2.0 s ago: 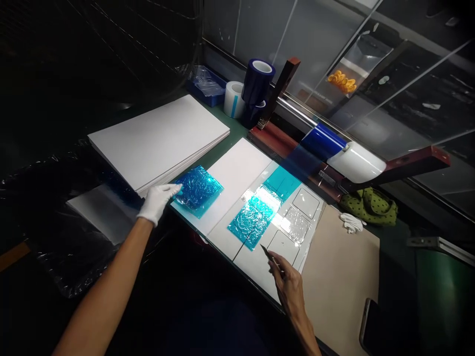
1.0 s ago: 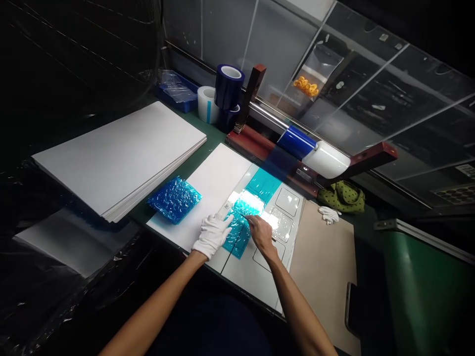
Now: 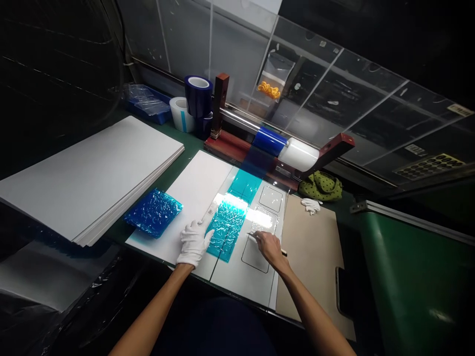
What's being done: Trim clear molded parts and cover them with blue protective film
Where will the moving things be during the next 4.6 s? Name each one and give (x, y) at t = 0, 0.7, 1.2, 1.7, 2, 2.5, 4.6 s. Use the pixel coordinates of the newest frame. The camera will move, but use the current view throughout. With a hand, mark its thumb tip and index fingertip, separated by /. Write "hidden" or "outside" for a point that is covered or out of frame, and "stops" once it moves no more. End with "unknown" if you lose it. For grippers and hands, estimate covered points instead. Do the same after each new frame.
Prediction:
slim utility knife: (264, 242) (243, 251) (251, 252) (251, 253) (250, 251) (258, 252) (304, 268)
blue film-covered panel: (226, 229) (220, 233) (160, 215) (154, 213) (154, 212) (153, 214) hidden
right hand: (258, 237)/(252, 237) (245, 256)/(240, 251) (252, 259)/(249, 252) (250, 259)/(247, 254) (249, 258)/(247, 252) (258, 258)/(256, 252) (323, 286)/(317, 276)

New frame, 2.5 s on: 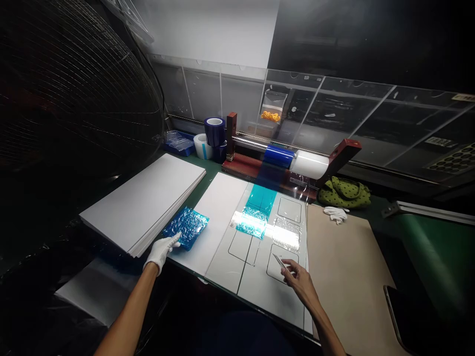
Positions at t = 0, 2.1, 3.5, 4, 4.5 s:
slim utility knife: (284, 266) (343, 286) hidden hidden hidden
clear molded panel: hidden hidden hidden outside (380, 175)
right hand: (283, 267)/(281, 263) (367, 304)/(357, 291) unknown

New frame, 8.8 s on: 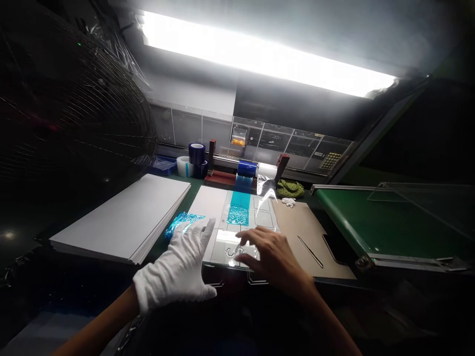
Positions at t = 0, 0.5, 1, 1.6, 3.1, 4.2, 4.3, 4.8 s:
slim utility knife: (310, 251) (310, 251) (310, 251) (310, 251) (310, 251) (269, 267) (262, 288) (233, 334)
clear molded panel: (211, 259) (196, 263) (201, 274) (204, 262) (254, 242) (239, 284) (233, 298) (212, 352)
clear molded panel: (261, 263) (246, 264) (238, 270) (242, 259) (288, 217) stops
clear plastic sprue: (236, 256) (220, 257) (215, 252) (222, 254) (277, 215) stops
left hand: (215, 289)/(213, 218) (200, 294)/(193, 225) (209, 281)/(201, 235) (199, 287)/(210, 237) (272, 239)/(249, 221) (261, 307)/(241, 240) (253, 327)/(235, 248) outside/(217, 278)
right hand: (239, 255)/(238, 240) (250, 303)/(243, 228) (240, 308)/(237, 237) (243, 287)/(235, 222) (287, 223)/(293, 204) (274, 256)/(265, 268) (264, 284)/(255, 287) outside/(234, 342)

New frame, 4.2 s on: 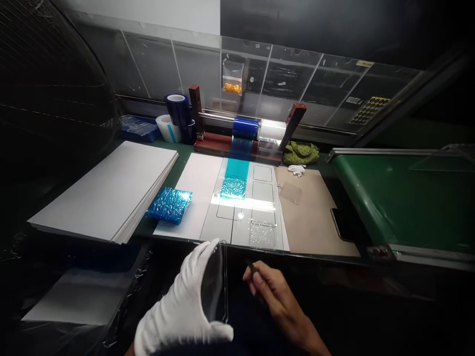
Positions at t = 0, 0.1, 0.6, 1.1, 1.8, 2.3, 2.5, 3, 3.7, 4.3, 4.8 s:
slim utility knife: (253, 270) (239, 299) (196, 353) outside (269, 274) (298, 227) (307, 236) stops
clear molded panel: (215, 285) (205, 304) outside outside (167, 302) (225, 273) (251, 261) (265, 239) (261, 213) stops
clear molded panel: (292, 193) (292, 193) (292, 193) (292, 193) (292, 193) (292, 193) (292, 193) (292, 193) (292, 193) (292, 192) (267, 227)
clear plastic sprue: (280, 187) (280, 187) (280, 187) (280, 187) (280, 187) (280, 187) (280, 187) (280, 187) (280, 187) (280, 185) (281, 212)
left hand: (231, 334)/(215, 242) outside/(204, 258) outside/(169, 307) outside/(166, 312) (169, 355)/(160, 261) (206, 244)/(248, 261) (224, 235)/(263, 251) (237, 225)/(269, 234) (234, 235)/(261, 235) unknown
right hand: (255, 273)/(245, 280) (229, 328)/(226, 310) outside outside (252, 278)/(253, 274) (288, 230)/(291, 216) (257, 271)/(263, 228) (265, 250)/(268, 211) (264, 215)/(265, 194) (282, 181)/(282, 179) (289, 205)/(283, 208)

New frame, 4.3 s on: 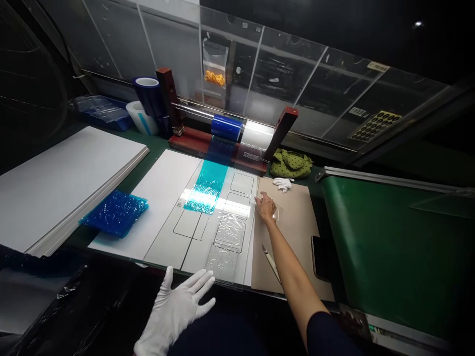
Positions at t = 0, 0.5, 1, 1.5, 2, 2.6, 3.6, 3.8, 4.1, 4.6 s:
slim utility knife: (271, 263) (271, 263) (271, 263) (271, 263) (271, 263) (271, 263) (271, 263) (271, 263) (273, 263) (232, 304)
clear molded panel: (270, 211) (214, 267) (158, 324) (131, 338) (116, 345) (125, 346) (142, 312) (145, 306) (142, 308) (104, 347)
clear plastic sprue: (258, 201) (232, 253) (176, 307) (137, 318) (120, 334) (128, 332) outside hidden hidden hidden
right hand: (259, 198)/(261, 195) (239, 250)/(233, 250) (177, 300)/(174, 290) (121, 323)/(124, 336) (97, 342)/(101, 349) (107, 337)/(110, 355) outside outside (273, 270)/(277, 267) (227, 294)/(222, 286)

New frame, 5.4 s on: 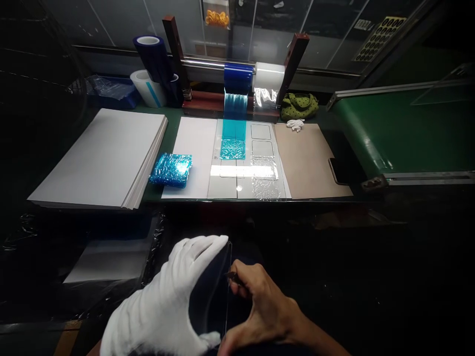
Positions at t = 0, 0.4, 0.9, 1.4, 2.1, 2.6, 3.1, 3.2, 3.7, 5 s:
slim utility knife: (234, 277) (233, 292) (232, 293) (247, 263) (314, 171) (317, 157) stops
clear molded panel: (215, 292) (217, 297) (215, 295) (217, 273) (238, 190) (262, 167) (273, 141) (268, 138) (264, 138) (263, 135)
left hand: (211, 326)/(226, 241) (213, 335)/(230, 245) (213, 334)/(226, 244) (214, 306)/(218, 227) (250, 193)/(220, 167) (262, 163)/(249, 145) (255, 169)/(231, 150) (254, 175)/(230, 158) (253, 174)/(232, 161) unknown
right hand: outside/(233, 294) outside/(240, 308) outside/(239, 313) (222, 344)/(247, 281) (306, 177)/(317, 165) (259, 185)/(268, 154) (274, 153)/(281, 129) (272, 147)/(277, 125) (270, 147)/(271, 126) (275, 151)/(273, 147)

